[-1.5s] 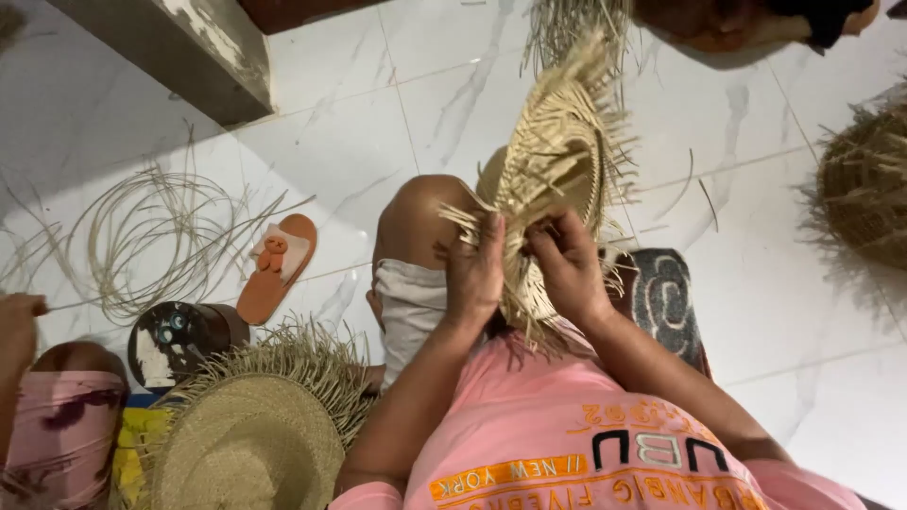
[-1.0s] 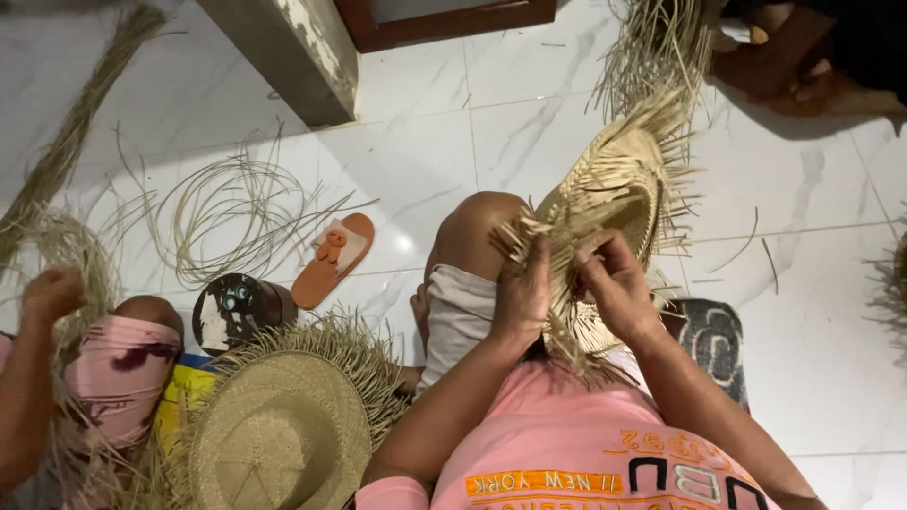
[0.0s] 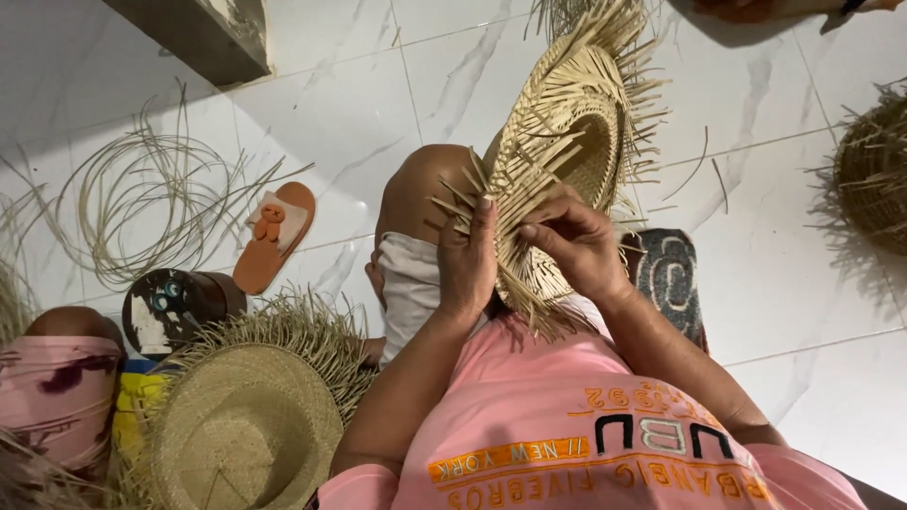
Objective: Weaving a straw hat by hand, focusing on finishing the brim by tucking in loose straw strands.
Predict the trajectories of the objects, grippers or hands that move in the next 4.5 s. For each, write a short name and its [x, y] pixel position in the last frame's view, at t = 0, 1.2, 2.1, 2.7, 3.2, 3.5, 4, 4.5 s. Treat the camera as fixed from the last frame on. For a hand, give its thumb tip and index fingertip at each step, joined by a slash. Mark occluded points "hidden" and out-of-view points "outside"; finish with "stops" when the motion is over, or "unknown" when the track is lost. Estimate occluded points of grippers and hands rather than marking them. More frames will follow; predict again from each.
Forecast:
left hand: [491, 200]/[500, 213] [500, 210]/[506, 245] [503, 199]/[517, 231] [506, 199]/[520, 228] [511, 207]/[518, 249] [515, 211]/[519, 244] [502, 197]/[511, 225] [500, 199]/[507, 227]
right hand: [515, 234]/[523, 222] [552, 213]/[549, 217] [514, 240]/[518, 233] [533, 227]/[528, 218] [543, 200]/[536, 192] [572, 181]/[562, 183] [556, 196]/[548, 196] [541, 230]/[529, 236]

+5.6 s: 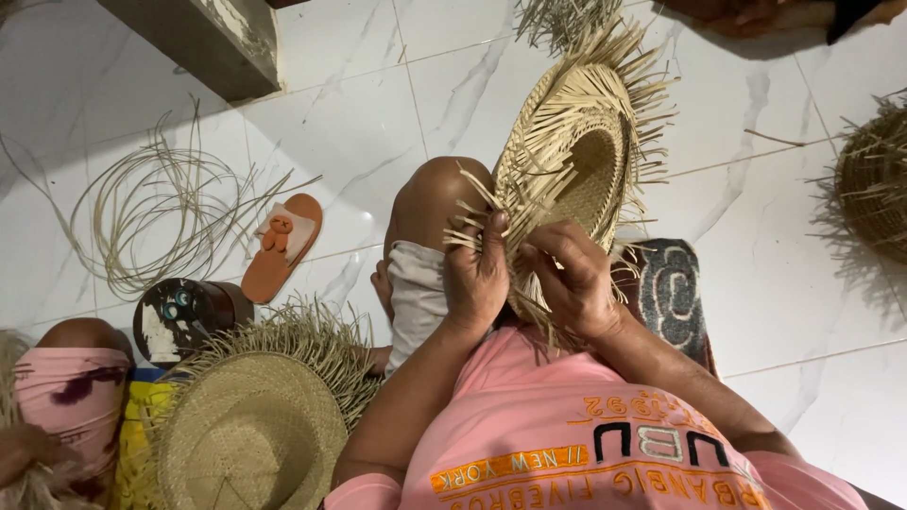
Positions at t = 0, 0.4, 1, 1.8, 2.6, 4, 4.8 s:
left hand: [503, 221]/[504, 225] [509, 222]/[509, 222] [535, 229]/[516, 225] [507, 220]/[508, 214] [499, 221]/[510, 215] [505, 217]/[511, 247] [503, 214]/[510, 241]
right hand: [527, 251]/[523, 246] [529, 236]/[526, 232] [541, 237]/[530, 237] [522, 248]/[522, 241] [540, 235]/[531, 226] [556, 217]/[548, 217] [517, 264]/[517, 253]

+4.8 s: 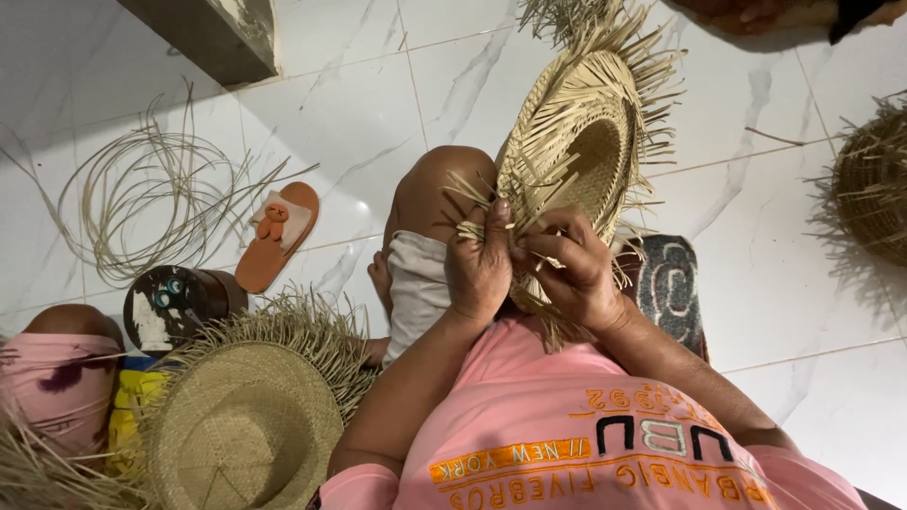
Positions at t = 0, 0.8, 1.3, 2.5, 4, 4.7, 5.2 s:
left hand: [506, 205]/[512, 233] [522, 216]/[518, 242] [509, 199]/[507, 257] [518, 210]/[519, 220] [520, 218]/[517, 212] [515, 204]/[525, 230] [514, 204]/[527, 248]
right hand: [518, 256]/[519, 245] [551, 206]/[554, 208] [532, 251]/[529, 248] [560, 213]/[554, 209] [543, 222]/[544, 221] [543, 244]/[533, 244] [531, 275]/[523, 257]

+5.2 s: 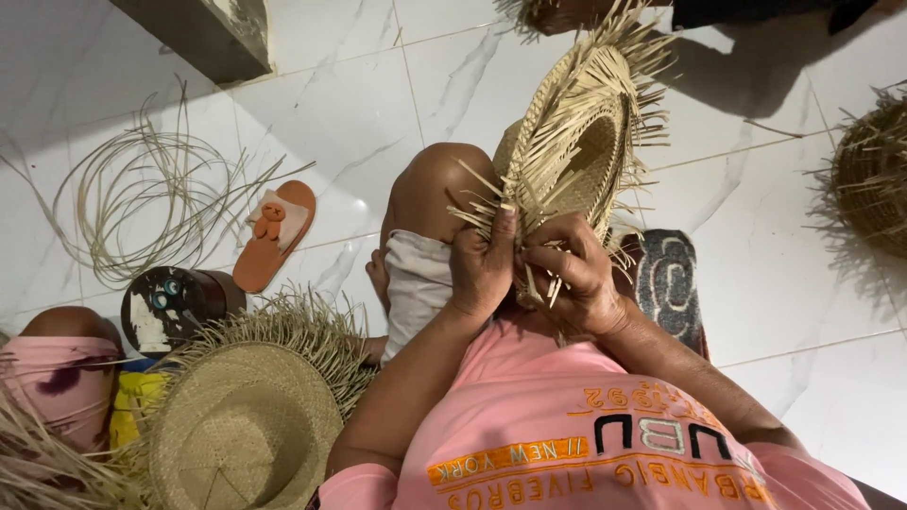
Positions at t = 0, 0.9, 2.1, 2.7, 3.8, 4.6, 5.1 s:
left hand: [508, 202]/[522, 246] [516, 217]/[520, 209] [502, 189]/[510, 251] [512, 202]/[518, 226] [516, 206]/[517, 246] stops
right hand: [526, 273]/[519, 255] [553, 210]/[549, 212] [519, 262]/[519, 252] [535, 219]/[534, 215] [533, 262]/[529, 245] [546, 222]/[544, 217] [524, 249]/[529, 243]

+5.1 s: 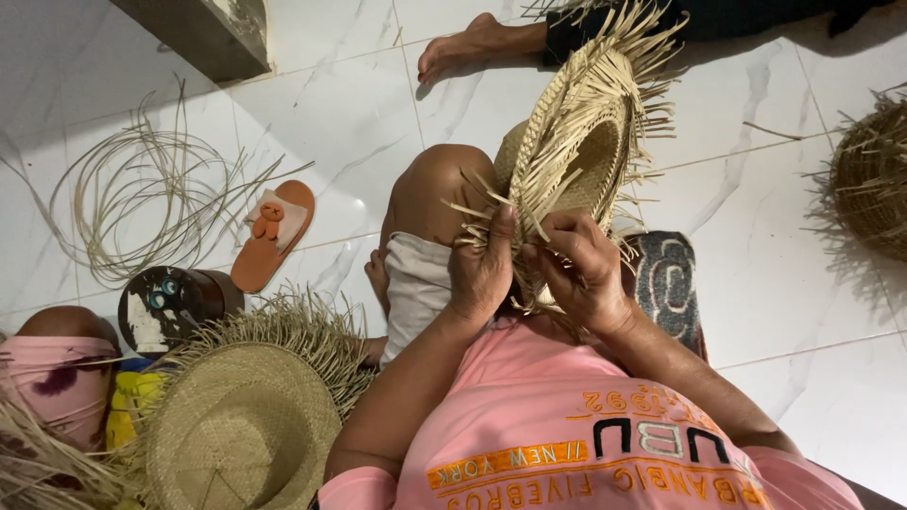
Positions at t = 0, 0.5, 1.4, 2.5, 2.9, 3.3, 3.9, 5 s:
left hand: [515, 208]/[522, 240] [518, 208]/[525, 235] [514, 195]/[524, 225] [511, 210]/[515, 241] [512, 205]/[521, 228] [519, 213]/[519, 211] [514, 213]/[518, 216] [523, 218]/[522, 206]
right hand: [528, 249]/[533, 242] [549, 219]/[547, 218] [535, 258]/[525, 249] [552, 227]/[544, 224] [524, 253]/[523, 241] [543, 240]/[540, 229] [549, 235]/[539, 230] [563, 216]/[555, 212]

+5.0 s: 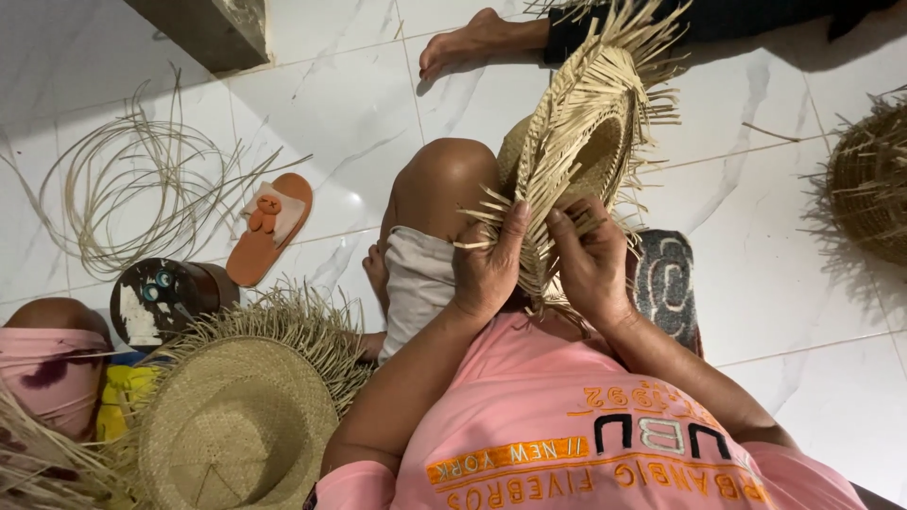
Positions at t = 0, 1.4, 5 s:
unfinished fringed straw hat: [577, 159] [574, 160] [551, 173]
left hand: [522, 216]/[520, 204] [526, 211]/[530, 230] unknown
right hand: [561, 214]/[553, 211] [552, 214]/[550, 214] [558, 203]/[561, 190]

